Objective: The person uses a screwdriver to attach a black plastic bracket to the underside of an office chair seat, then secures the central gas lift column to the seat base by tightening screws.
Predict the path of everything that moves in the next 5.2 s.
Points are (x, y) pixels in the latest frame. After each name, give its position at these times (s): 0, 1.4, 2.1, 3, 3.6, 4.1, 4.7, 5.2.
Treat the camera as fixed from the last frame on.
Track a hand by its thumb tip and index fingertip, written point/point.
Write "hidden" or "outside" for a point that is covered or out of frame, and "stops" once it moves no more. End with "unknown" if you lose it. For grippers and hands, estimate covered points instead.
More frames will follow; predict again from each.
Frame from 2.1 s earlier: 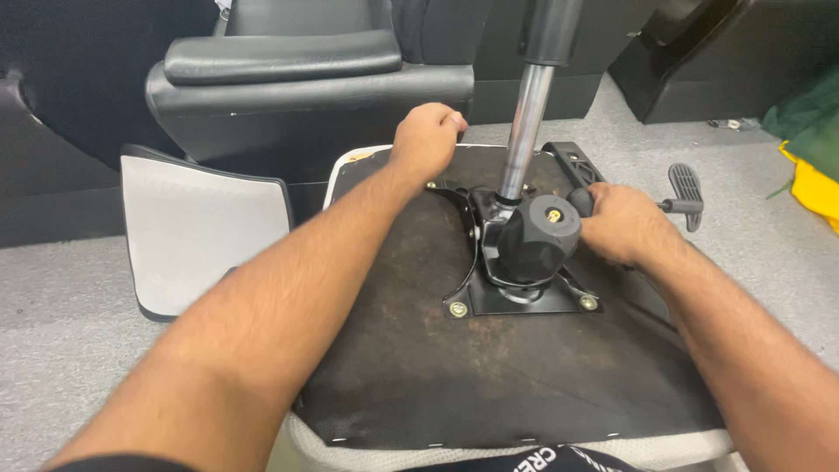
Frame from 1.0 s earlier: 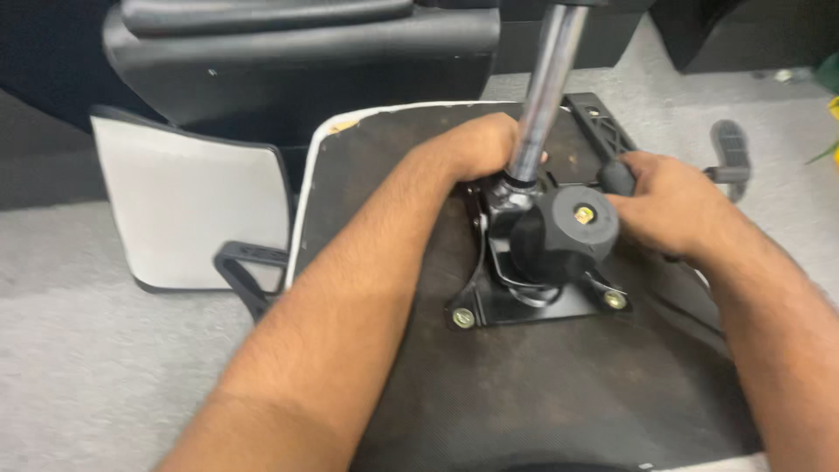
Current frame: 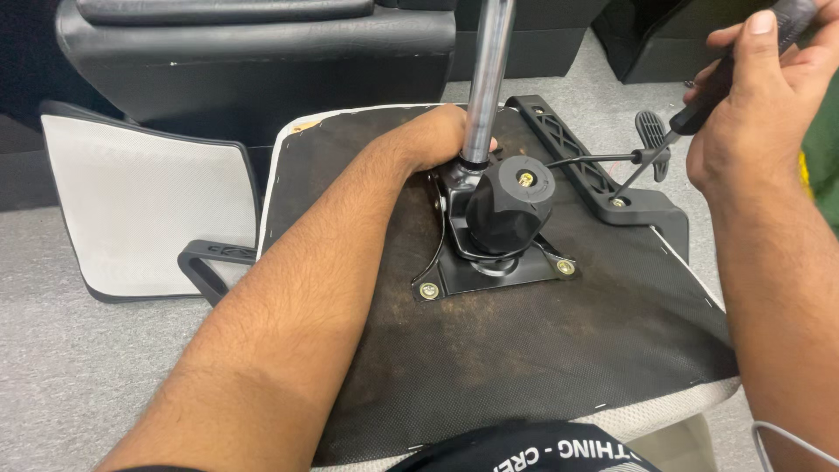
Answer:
right hand: (759, 38)/(782, 22) (737, 13)/outside (709, 59)/(760, 49) (721, 41)/(735, 31) (718, 67)/(715, 48) (710, 69)/(704, 48) (740, 37)/(799, 33) (694, 41)/(741, 18)

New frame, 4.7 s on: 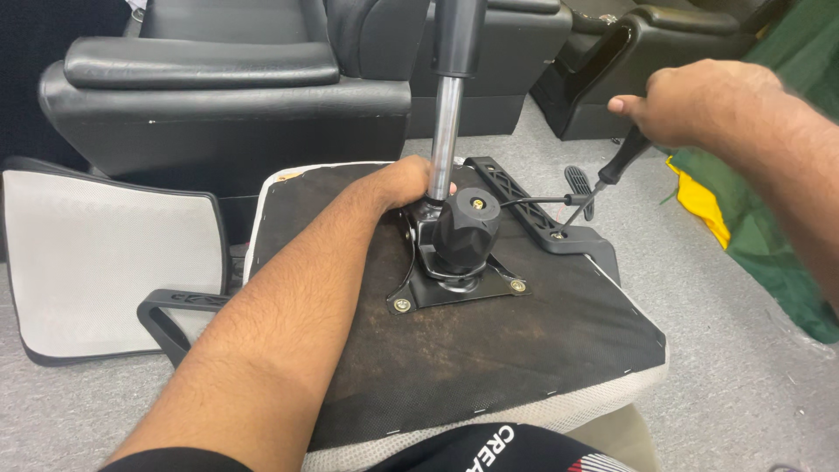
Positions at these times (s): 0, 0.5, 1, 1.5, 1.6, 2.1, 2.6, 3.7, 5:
black-handled screwdriver: (621, 159) (599, 155) (612, 157) (595, 156) (589, 157) (611, 152) stops
right hand: (629, 108)/(669, 106) (598, 110)/(629, 95) (613, 121)/(631, 101) (593, 124)/(624, 116) (582, 131)/(604, 115) (611, 111)/(629, 94) (608, 115)/(641, 99) (598, 120)/(646, 96) (614, 120)/(633, 98)

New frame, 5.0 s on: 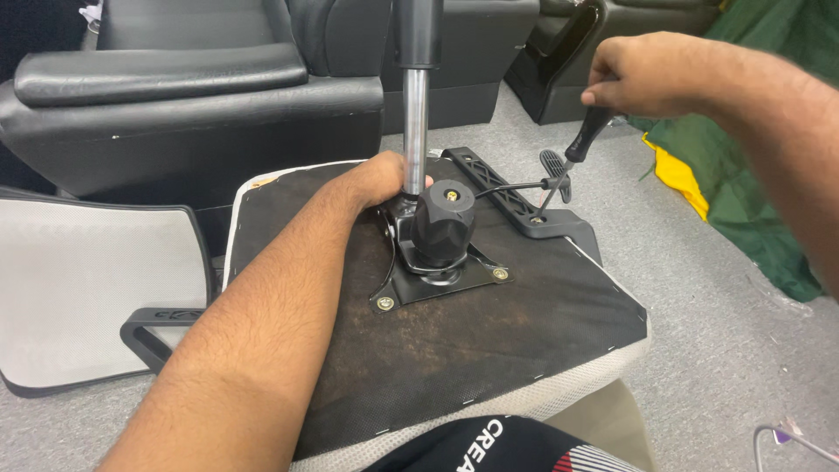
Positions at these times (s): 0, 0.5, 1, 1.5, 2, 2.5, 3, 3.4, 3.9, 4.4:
right hand: (585, 100)/(602, 77) (578, 107)/(589, 98) (562, 95)/(592, 74) (570, 94)/(591, 72) (584, 105)/(595, 88) (579, 103)/(581, 93) (575, 112)/(571, 94) (593, 101)/(596, 91) (587, 111)/(591, 99) (581, 101)/(606, 78)

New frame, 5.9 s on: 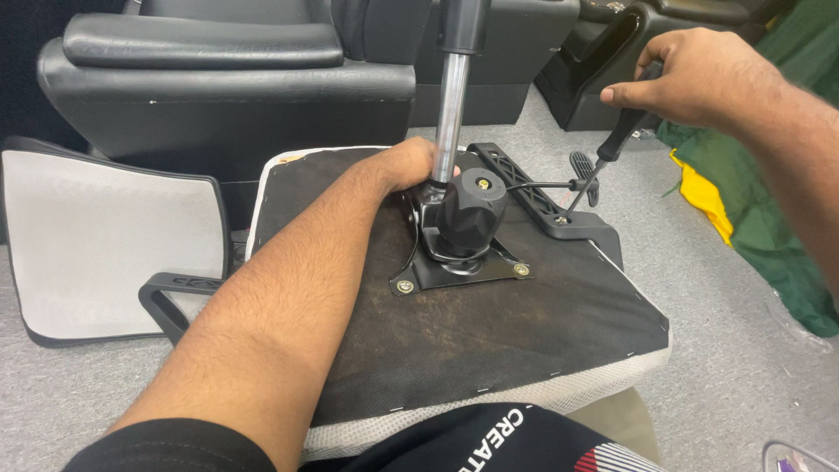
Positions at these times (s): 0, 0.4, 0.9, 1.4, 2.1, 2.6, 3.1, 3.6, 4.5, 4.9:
right hand: (611, 103)/(657, 81) (619, 113)/(635, 94) (621, 93)/(646, 77) (617, 74)/(652, 64) (627, 101)/(619, 91) (624, 106)/(621, 88) (613, 99)/(614, 61) (626, 72)/(659, 32) (645, 68)/(671, 59) (631, 65)/(640, 51)

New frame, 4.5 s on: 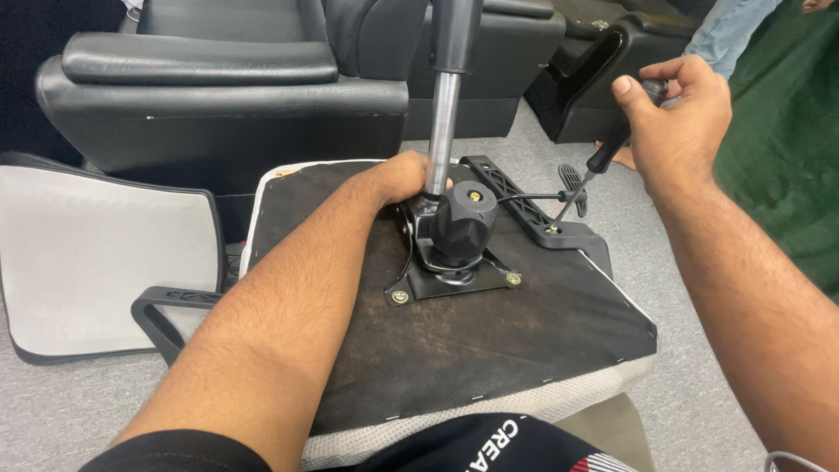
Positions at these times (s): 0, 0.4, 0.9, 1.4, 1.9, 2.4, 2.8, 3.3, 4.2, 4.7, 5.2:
right hand: (626, 85)/(650, 78) (613, 83)/(621, 70) (626, 87)/(634, 74) (624, 86)/(632, 67) (614, 83)/(623, 64) (615, 81)/(636, 65) (629, 89)/(628, 73) (614, 75)/(624, 61) (627, 81)/(634, 65) (632, 98)/(638, 69) (618, 93)/(633, 63)

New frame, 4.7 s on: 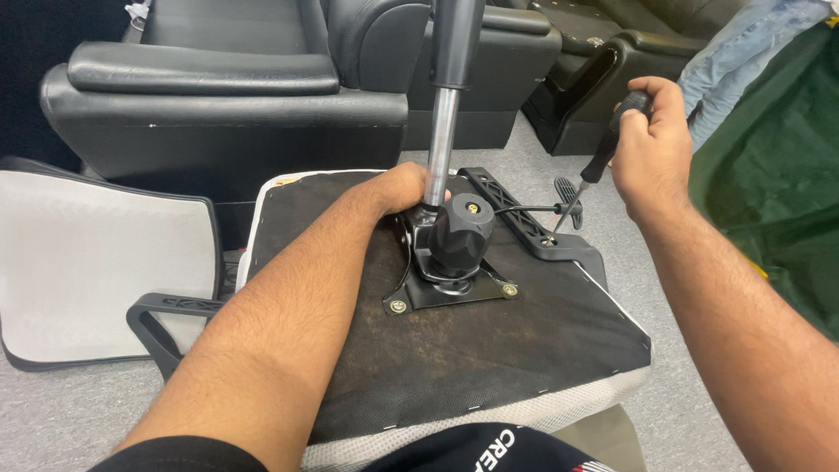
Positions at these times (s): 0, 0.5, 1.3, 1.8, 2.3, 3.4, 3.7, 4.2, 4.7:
black-handled screwdriver: (600, 159) (596, 159) (593, 159) (597, 160) (654, 165) (567, 224) (574, 238) (567, 227) (560, 223)
right hand: (627, 115)/(633, 87) (613, 110)/(627, 81) (615, 101)/(630, 84) (617, 110)/(632, 92) (651, 97)/(657, 73) (547, 244)/(554, 232) (550, 251)/(564, 241) (549, 242)/(563, 235) (552, 243)/(554, 233)

